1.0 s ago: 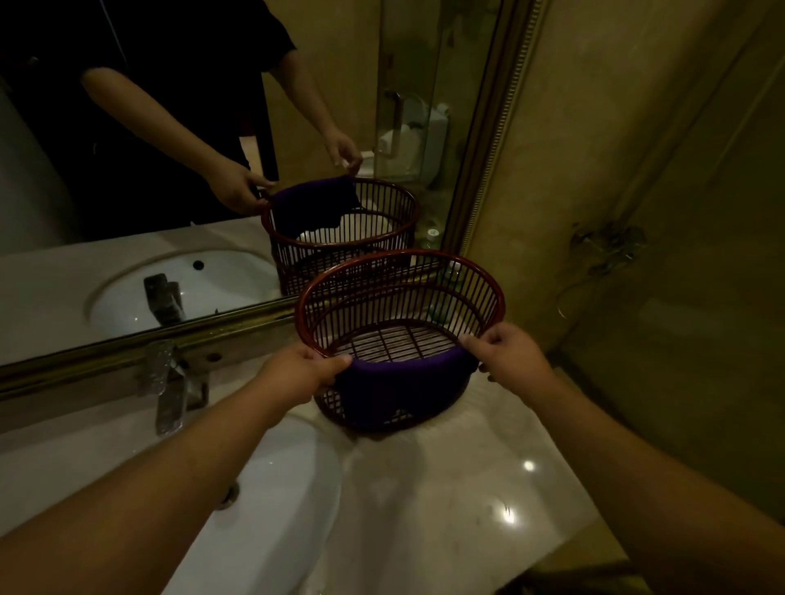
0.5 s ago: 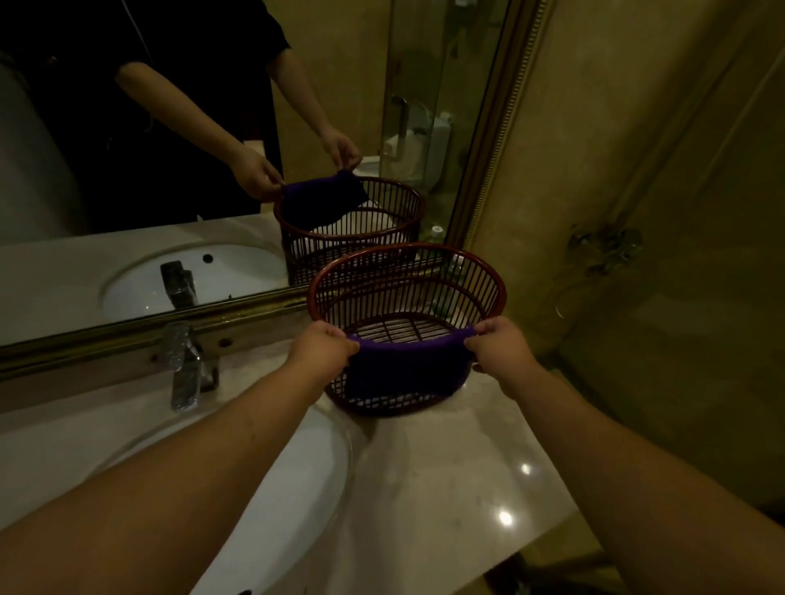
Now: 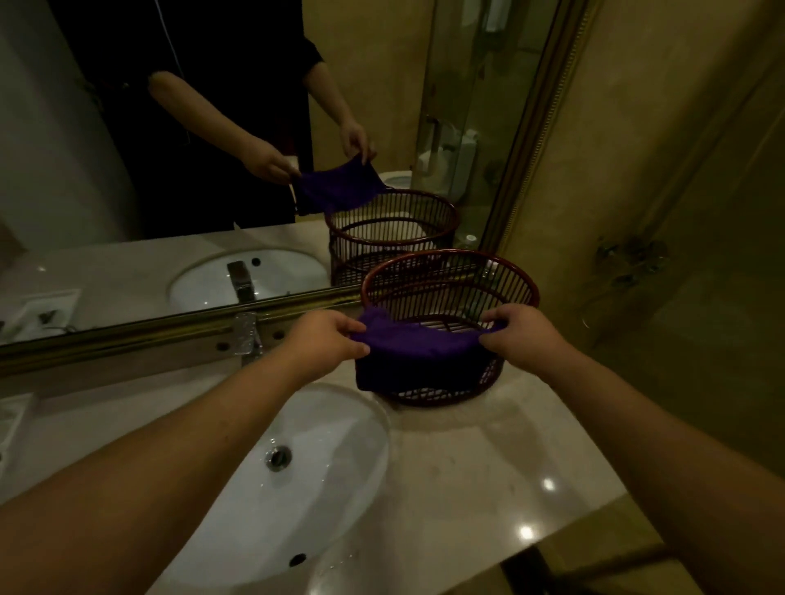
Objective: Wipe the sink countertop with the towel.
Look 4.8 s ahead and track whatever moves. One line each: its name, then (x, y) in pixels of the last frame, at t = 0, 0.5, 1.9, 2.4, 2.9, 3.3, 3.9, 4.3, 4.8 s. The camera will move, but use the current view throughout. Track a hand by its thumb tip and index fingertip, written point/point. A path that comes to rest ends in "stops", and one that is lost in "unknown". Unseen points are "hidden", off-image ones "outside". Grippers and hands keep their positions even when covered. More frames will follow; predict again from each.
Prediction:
purple towel: (423, 355) (252, 407) outside (69, 500) (48, 480) (24, 512) outside outside outside
left hand: (367, 347)/(367, 328) (164, 388)/(164, 391) outside outside outside outside outside outside outside
right hand: (482, 340)/(478, 320) (325, 359)/(328, 366) outside/(8, 593) (31, 535)/(58, 487) (8, 511)/(26, 472) outside outside outside outside

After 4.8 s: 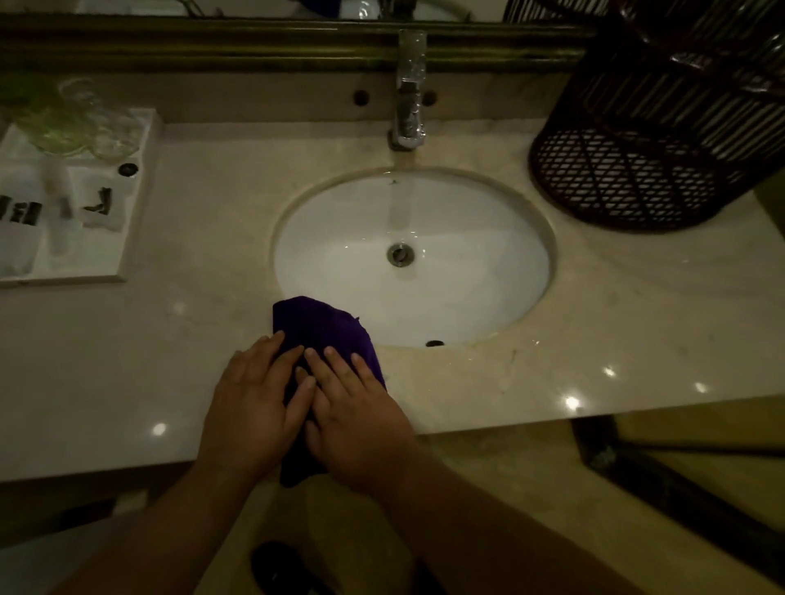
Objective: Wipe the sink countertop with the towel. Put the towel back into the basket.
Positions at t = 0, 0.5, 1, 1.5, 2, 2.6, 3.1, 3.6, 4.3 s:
purple towel: (324, 378) (412, 392) (516, 374) (563, 358) (601, 322) (605, 305) (649, 330) (727, 241) outside
left hand: (307, 375)/(296, 351) (397, 381)/(374, 350) (494, 376)/(466, 342) (523, 377)/(492, 334) (525, 377)/(495, 331) (522, 378)/(492, 335) (583, 304)/(586, 281) (648, 175)/(644, 180) (756, 41)/(751, 11)
right hand: (305, 414)/(304, 365) (397, 413)/(394, 362) (500, 400)/(496, 349) (551, 378)/(546, 329) (582, 335)/(580, 291) (602, 362)/(599, 346) (721, 305)/(709, 301) outside outside

